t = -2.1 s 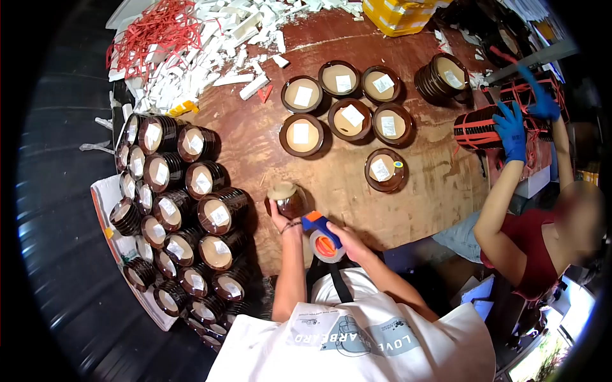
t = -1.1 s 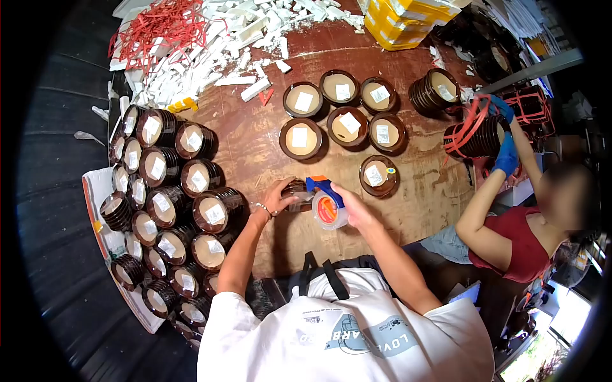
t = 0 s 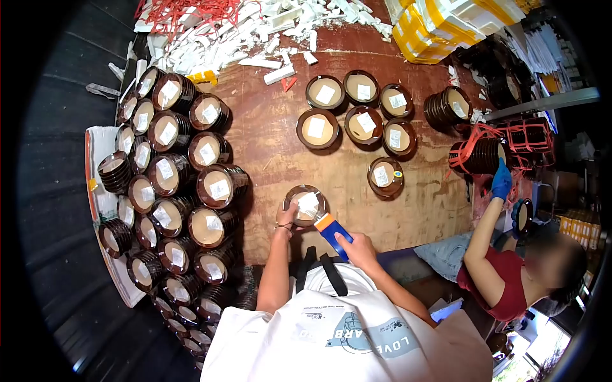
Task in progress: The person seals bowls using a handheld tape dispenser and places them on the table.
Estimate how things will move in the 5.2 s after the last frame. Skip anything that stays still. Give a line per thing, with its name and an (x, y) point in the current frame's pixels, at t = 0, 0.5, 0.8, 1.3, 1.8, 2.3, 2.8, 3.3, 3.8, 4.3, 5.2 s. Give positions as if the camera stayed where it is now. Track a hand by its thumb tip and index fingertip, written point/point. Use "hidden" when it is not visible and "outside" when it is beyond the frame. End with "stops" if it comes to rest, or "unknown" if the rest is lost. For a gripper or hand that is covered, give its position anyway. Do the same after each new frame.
blue and orange tape dispenser: (335, 235) (346, 212) (336, 233) (326, 242) (333, 242) (322, 217) (334, 216) (335, 220) (331, 214) (304, 195) (328, 206)
stack of brown glazed bowls: (305, 205) (311, 217) (309, 209) (303, 204) (307, 205) (299, 196) (302, 192) (303, 193) (286, 205) (268, 234) (307, 259)
left hand: (297, 198)/(298, 198) (307, 211)/(295, 202) (302, 204)/(291, 199) (294, 197)/(293, 196) (299, 198)/(295, 199) (287, 197)/(276, 192) (309, 210)/(299, 197) (311, 212)/(306, 196) (299, 220)/(288, 211) (289, 251)/(276, 253) (265, 256)/(284, 235)
right hand: (339, 231)/(343, 241) (361, 194)/(349, 209) (343, 223)/(337, 236) (328, 239)/(335, 246) (335, 240)/(340, 248) (325, 213)/(333, 221) (337, 214)/(343, 223) (335, 216)/(344, 223) (329, 214)/(339, 218) (310, 195)/(300, 201) (353, 211)/(326, 222)

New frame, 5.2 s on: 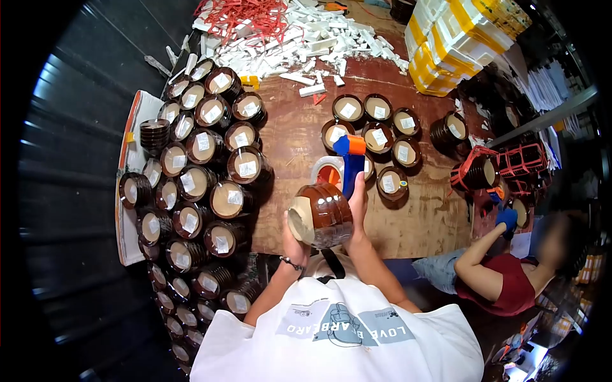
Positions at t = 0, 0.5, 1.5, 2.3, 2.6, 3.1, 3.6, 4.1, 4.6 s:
blue and orange tape dispenser: (344, 165) (348, 168) (238, 262) (226, 273) (234, 265) (230, 263) (211, 267) (238, 257) (241, 255)
stack of brown glazed bowls: (320, 216) (327, 213) (254, 329) (244, 333) (253, 329) (224, 350) (174, 342) (163, 332) (164, 332)
left hand: (283, 210)/(303, 198) (296, 210)/(295, 190) (220, 349)/(226, 313) (211, 361)/(209, 324) (241, 367)/(209, 331) (227, 366)/(209, 324) (179, 345)/(162, 337) (166, 327)/(156, 321) (172, 324)/(158, 322)
right hand: (363, 171)/(341, 180) (371, 174)/(333, 171) (235, 253)/(237, 248) (222, 261)/(223, 267) (236, 255)/(227, 256) (223, 253)/(223, 248) (205, 265)/(204, 250) (235, 254)/(235, 242) (237, 252)/(238, 241)

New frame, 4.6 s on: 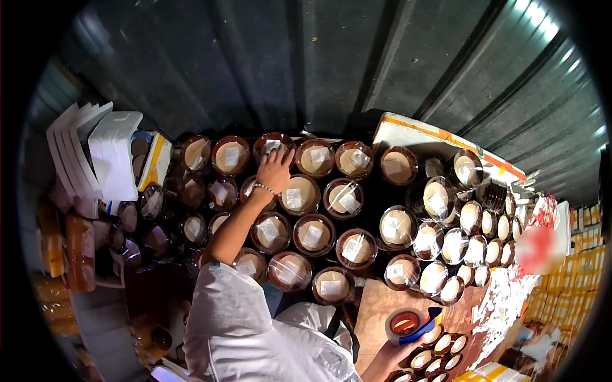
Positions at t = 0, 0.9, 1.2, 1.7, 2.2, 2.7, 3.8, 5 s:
blue and orange tape dispenser: (414, 327) (397, 358) (388, 374) outside (395, 380) (397, 373) (413, 371) (388, 381)
stack of brown glazed bowls: hidden (431, 333) (431, 333) (421, 329) (395, 344) (394, 346) (390, 343) (387, 341)
left hand: (288, 170)/(293, 148) (319, 179)/(325, 148) (410, 315)/(414, 308) (418, 328)/(418, 322) (399, 336)/(408, 329) (408, 336)/(405, 334) (398, 325)/(396, 322) (388, 333)/(389, 330)
right hand: (426, 335)/(423, 321) (408, 364)/(405, 359) (394, 380)/(393, 377) outside outside/(391, 381) (398, 376)/(394, 373) (417, 373)/(411, 376) outside/(390, 378)

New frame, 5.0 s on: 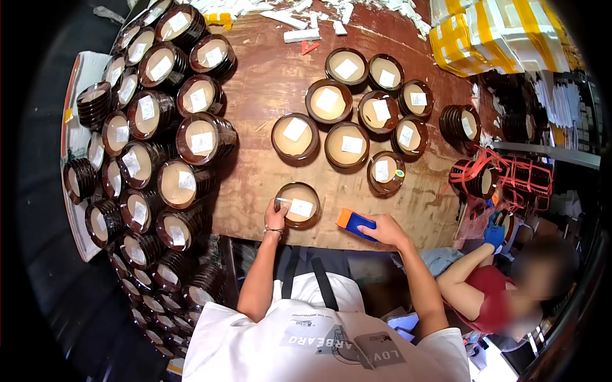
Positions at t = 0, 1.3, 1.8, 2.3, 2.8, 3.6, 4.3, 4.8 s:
blue and orange tape dispenser: (358, 224) (356, 221) (365, 234) (359, 237) (358, 236) (343, 243) (329, 236) (337, 234)
stack of brown glazed bowls: (297, 205) (297, 203) (287, 202) (287, 204) (282, 211) (297, 213) stops
left hand: (286, 202)/(284, 197) (289, 202)/(280, 191) (321, 194)/(317, 191) (319, 189)/(317, 188) (307, 185)/(301, 182) (302, 189)/(300, 186) (253, 204)/(251, 206) (275, 204)/(269, 202)
right hand: (360, 228)/(358, 215) (355, 224)/(363, 226) (364, 239)/(369, 242) (359, 242)/(365, 242) (359, 240)/(363, 243) (343, 252)/(350, 240) (332, 239)/(343, 229) (338, 237)/(352, 229)

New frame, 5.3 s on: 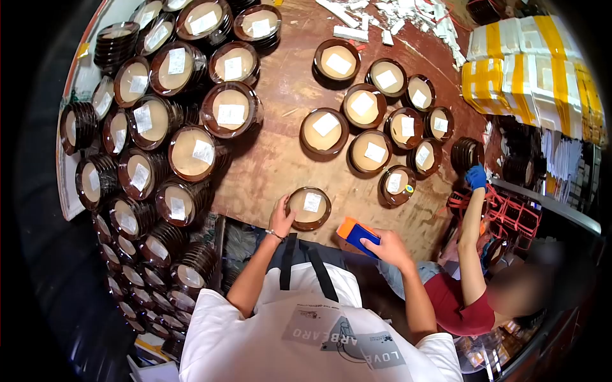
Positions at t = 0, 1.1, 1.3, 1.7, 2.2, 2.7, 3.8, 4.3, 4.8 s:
blue and orange tape dispenser: (360, 236) (325, 203) (323, 195) (318, 214) (315, 245) (285, 204) (303, 223) (319, 194) (321, 209)
stack of brown glazed bowls: (308, 207) (292, 188) (290, 176) (293, 185) (285, 205) (272, 187) (271, 181) (269, 183) (302, 206)
left hand: (295, 206)/(293, 193) (271, 201)/(280, 207) (283, 177)/(279, 169) (288, 180)/(288, 180) (261, 194)/(274, 195) (263, 189)/(253, 172) (263, 178)/(259, 175) (259, 184)/(271, 186) (279, 233)/(283, 207)
right hand: (364, 238)/(368, 231) (339, 188)/(331, 195) (335, 178)/(326, 184) (335, 199)/(320, 200) (321, 245)/(318, 250) (290, 202)/(298, 212) (304, 221)/(313, 226) (314, 203)/(327, 206) unknown

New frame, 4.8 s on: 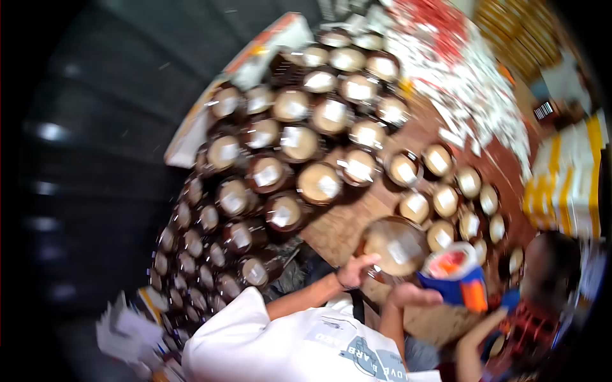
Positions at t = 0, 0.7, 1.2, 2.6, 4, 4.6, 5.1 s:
blue and orange tape dispenser: (402, 257) (417, 268) (348, 262) (403, 309) (397, 293) (405, 296) (412, 294)
stack of brown glazed bowls: (392, 248) (294, 260) (184, 209) hidden hidden hidden hidden
stack of brown glazed bowls: hidden hidden hidden (371, 225) (380, 264) stops
left hand: (370, 260)/(378, 245) (271, 265)/(292, 248) (179, 210)/(186, 208) (364, 230)/(363, 228) (362, 244)/(361, 244) (367, 242)/(364, 239) (372, 263)/(368, 255)

